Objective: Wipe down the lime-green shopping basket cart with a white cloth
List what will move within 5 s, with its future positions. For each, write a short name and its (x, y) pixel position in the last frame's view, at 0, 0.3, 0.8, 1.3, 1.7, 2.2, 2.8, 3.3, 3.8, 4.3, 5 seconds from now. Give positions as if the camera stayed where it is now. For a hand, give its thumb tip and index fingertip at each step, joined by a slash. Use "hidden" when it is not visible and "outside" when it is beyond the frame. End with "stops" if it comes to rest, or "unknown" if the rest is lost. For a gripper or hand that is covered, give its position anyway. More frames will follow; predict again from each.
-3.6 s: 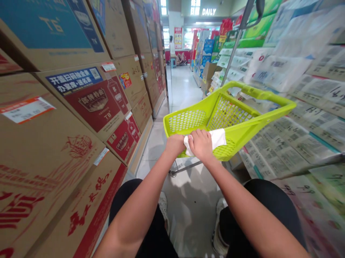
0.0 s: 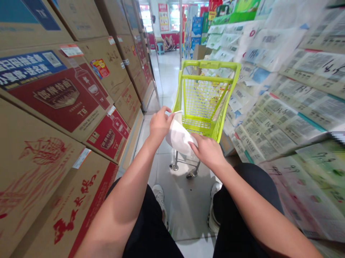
lime-green shopping basket cart: (205, 106) (205, 106) (204, 105) (201, 105) (194, 105) (185, 103) (186, 104) (192, 107) (191, 105) (187, 105) (186, 106)
white cloth: (181, 136) (184, 142) (189, 144) (193, 143) (201, 142) (194, 137) (187, 144) (192, 148) (197, 147) (188, 142) (188, 142)
left hand: (173, 115)/(171, 114) (173, 123)/(174, 118) (176, 126)/(175, 121) (172, 131)/(173, 129) (179, 131)/(177, 121) (169, 124)/(169, 117) (166, 128)/(169, 120) (173, 132)/(176, 123) (172, 129)/(171, 122) (162, 127)/(165, 119) (159, 128)/(163, 116)
right hand: (191, 142)/(192, 135) (196, 140)/(200, 145) (187, 138)/(189, 132) (185, 138)/(193, 141) (185, 142)/(199, 143) (183, 139)/(193, 137) (174, 141)/(179, 140) (170, 145)/(175, 144) (173, 144)/(177, 144) (177, 144)/(178, 142) (179, 145)/(181, 145)

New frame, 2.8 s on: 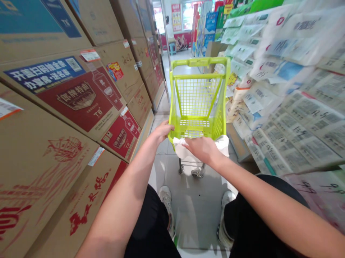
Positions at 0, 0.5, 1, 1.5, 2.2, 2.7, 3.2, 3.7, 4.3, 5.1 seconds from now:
lime-green shopping basket cart: (198, 106) (205, 109) (204, 107) (199, 107) (198, 108) (200, 106) (205, 107) (200, 108) stops
white cloth: (198, 149) (204, 154) (209, 153) (199, 147) (199, 148) (199, 150) (206, 152) (199, 149) (199, 152) (199, 152)
left hand: (176, 130)/(179, 122) (184, 135)/(187, 125) (182, 132)/(182, 125) (172, 130)/(176, 121) (169, 130)/(173, 117) (172, 132)/(176, 117) (178, 134)/(180, 119) (169, 130)/(174, 116) stops
right hand: (184, 146)/(190, 144) (179, 150)/(185, 148) (183, 148)/(187, 148) (187, 149)/(189, 147) (189, 150)/(192, 150) (184, 148)/(187, 148) (182, 149)/(184, 149) (189, 151)/(192, 152) stops

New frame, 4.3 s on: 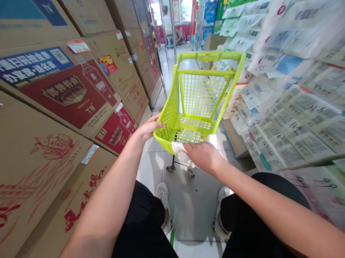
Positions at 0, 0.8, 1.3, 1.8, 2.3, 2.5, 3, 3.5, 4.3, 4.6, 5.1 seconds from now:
lime-green shopping basket cart: (196, 103) (197, 103) (200, 102) (202, 103) (188, 106) (185, 105) (173, 111) (176, 111) (184, 111) (186, 111) (183, 110)
white cloth: (194, 148) (194, 149) (198, 151) (205, 154) (222, 141) (233, 133) (228, 124) (229, 125) (231, 124) (229, 125) (216, 124)
left hand: (163, 128)/(170, 113) (165, 127)/(170, 113) (167, 129)/(172, 115) (177, 133)/(174, 118) (201, 134)/(189, 121) (190, 127)/(188, 120) (140, 109)/(132, 109) unknown
right hand: (185, 150)/(188, 149) (184, 149)/(188, 148) (180, 149)/(184, 149) (176, 150)/(181, 149) (203, 138)/(209, 141) (213, 133)/(219, 136) (237, 106)/(229, 118) (223, 115)/(227, 122) (217, 111)/(221, 118) (205, 114)/(210, 117) (195, 112)/(199, 120)

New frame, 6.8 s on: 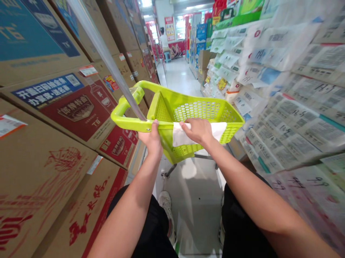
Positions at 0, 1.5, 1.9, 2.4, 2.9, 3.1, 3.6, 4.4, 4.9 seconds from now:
lime-green shopping basket cart: (180, 120) (183, 120) (184, 121) (181, 120) (184, 121) stops
white cloth: (198, 133) (218, 131) (205, 134) (212, 133) (212, 135) (226, 133) (194, 134) (200, 135) (225, 136)
left hand: (155, 120)/(149, 121) (161, 118)/(154, 119) (160, 118)/(155, 120) (158, 120)/(152, 122) (156, 118)/(149, 119) (158, 117)/(151, 119) (165, 117)/(159, 119) (164, 119)/(157, 120) (160, 117)/(155, 119)
right hand: (182, 122)/(188, 125) (207, 119)/(211, 125) (193, 122)/(198, 129) (199, 122)/(202, 126) (204, 123)/(207, 127) (221, 122)/(223, 126) (179, 125)/(185, 124) (179, 126)/(195, 129) (204, 129)/(218, 130)

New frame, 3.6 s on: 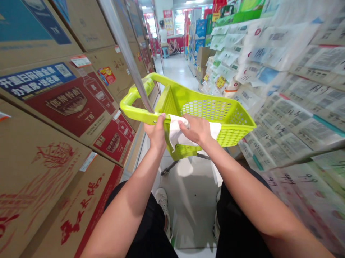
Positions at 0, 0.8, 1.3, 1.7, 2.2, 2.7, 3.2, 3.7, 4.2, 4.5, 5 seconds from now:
white cloth: (193, 132) (199, 133) (223, 135) (204, 133) (215, 139) (200, 135) (222, 138) (191, 134) (220, 134) (212, 135) (212, 134)
left hand: (164, 113)/(158, 115) (163, 115)/(155, 116) (159, 113)/(154, 115) (170, 116)/(161, 117) (152, 114)/(147, 117) (165, 117)/(158, 117) (150, 112)/(146, 114) (161, 115)/(154, 116) (154, 112)/(147, 114) (157, 114)/(150, 116) (154, 112)/(148, 115)
right hand: (179, 122)/(184, 122) (178, 123)/(194, 127) (203, 126)/(216, 129) (185, 124)/(197, 127) (198, 130)/(206, 131) (181, 126)/(190, 127) (206, 129)/(216, 128) (171, 131)/(178, 111) (211, 124)/(214, 124) (199, 122)/(203, 121) (197, 123)/(205, 122)

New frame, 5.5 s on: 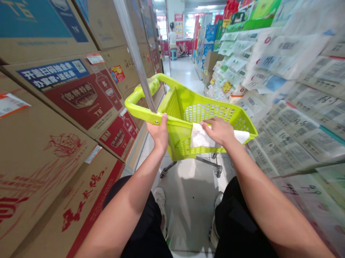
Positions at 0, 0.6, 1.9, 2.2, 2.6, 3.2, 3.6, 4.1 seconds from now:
white cloth: (217, 136) (223, 137) (206, 133) (203, 134) (217, 136) (215, 136) (212, 137) (212, 137)
left hand: (166, 113)/(157, 114) (163, 112)/(155, 114) (171, 114)/(162, 114) (161, 110)/(154, 112) (164, 110)/(158, 112) (160, 109)/(155, 111) (165, 112)/(159, 114) (158, 107)/(153, 111)
right hand: (200, 124)/(203, 124) (209, 122)/(213, 123) (190, 122)/(197, 122) (189, 125)/(196, 122) (200, 125)/(206, 121) (202, 127)/(209, 129) (196, 127)/(202, 128) (198, 129)/(204, 130)

